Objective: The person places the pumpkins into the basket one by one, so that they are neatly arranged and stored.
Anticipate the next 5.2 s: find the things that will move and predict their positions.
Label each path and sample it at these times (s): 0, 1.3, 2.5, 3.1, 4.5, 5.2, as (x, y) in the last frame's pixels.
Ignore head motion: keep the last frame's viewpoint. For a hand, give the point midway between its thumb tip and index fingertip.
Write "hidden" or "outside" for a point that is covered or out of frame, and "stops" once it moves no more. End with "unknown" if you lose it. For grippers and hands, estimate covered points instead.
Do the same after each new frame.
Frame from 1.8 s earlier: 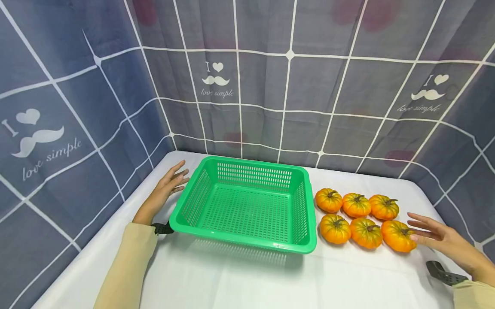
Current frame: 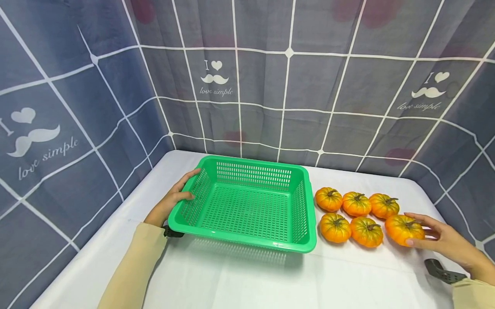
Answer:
small orange pumpkin: (405, 230) (386, 212) (338, 198) (314, 192) (273, 180) (251, 179)
right hand: (407, 228) (389, 213) (341, 197) (315, 190) (274, 177) (249, 178)

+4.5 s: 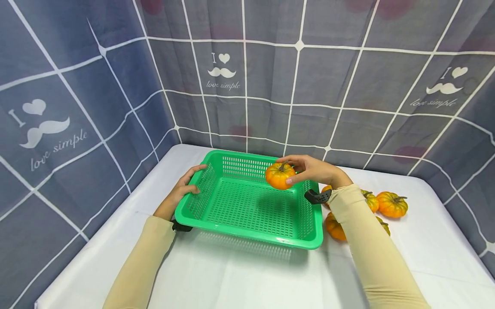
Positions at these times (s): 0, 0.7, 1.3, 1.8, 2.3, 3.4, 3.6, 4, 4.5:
small orange pumpkin: (280, 176) (257, 174) (241, 174) (234, 176) (229, 180) stops
right hand: (281, 173) (256, 173) (239, 172) (232, 173) (227, 177) (229, 178) (232, 177) (235, 174) (237, 161)

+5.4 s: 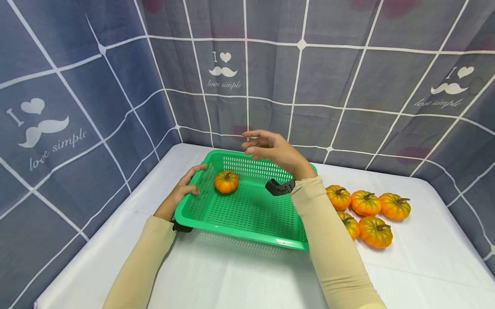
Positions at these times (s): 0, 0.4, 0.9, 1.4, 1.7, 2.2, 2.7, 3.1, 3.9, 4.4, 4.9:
right hand: (244, 143) (252, 145) (273, 156) (300, 169) (312, 179) (326, 188) (340, 196) (354, 201) (375, 213) (382, 222) (382, 230)

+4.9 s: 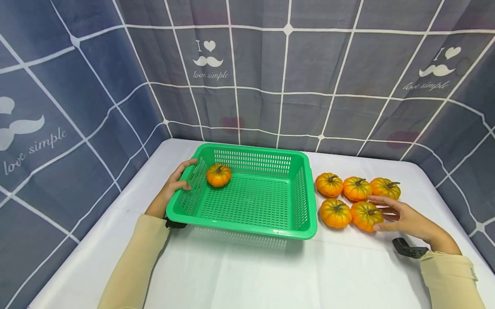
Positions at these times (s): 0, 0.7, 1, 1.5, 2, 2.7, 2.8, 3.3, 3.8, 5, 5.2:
small orange pumpkin: (367, 216) (366, 216) (367, 215) (369, 212) (369, 209) (356, 201) (353, 199) (335, 194) (320, 188) (287, 176) (282, 174)
right hand: (373, 215) (371, 216) (373, 216) (377, 213) (377, 210) (363, 203) (360, 201) (343, 195) (326, 188) (291, 173) (286, 172)

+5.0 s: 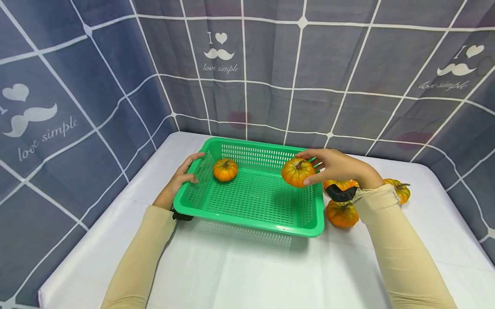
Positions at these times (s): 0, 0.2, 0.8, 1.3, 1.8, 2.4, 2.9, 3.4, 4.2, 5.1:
small orange pumpkin: (299, 173) (293, 171) (277, 167) (267, 167) (257, 166) (250, 172) stops
right hand: (299, 171) (294, 169) (276, 166) (267, 166) (256, 164) (249, 170) (249, 172) (250, 171) (257, 166) (273, 162)

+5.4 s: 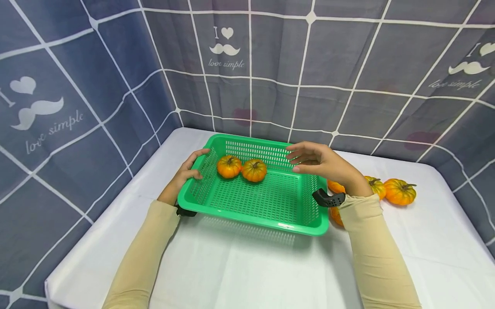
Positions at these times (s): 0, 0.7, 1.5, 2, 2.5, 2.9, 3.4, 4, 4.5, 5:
small orange pumpkin: (336, 216) (336, 216) (336, 216) (336, 216) (336, 216) (356, 212) (357, 212) (363, 209) (370, 205) (374, 199)
right hand: (290, 161) (317, 170) (342, 185) (350, 196) (353, 207) (351, 212) (351, 213) (356, 209) (361, 205) (358, 199)

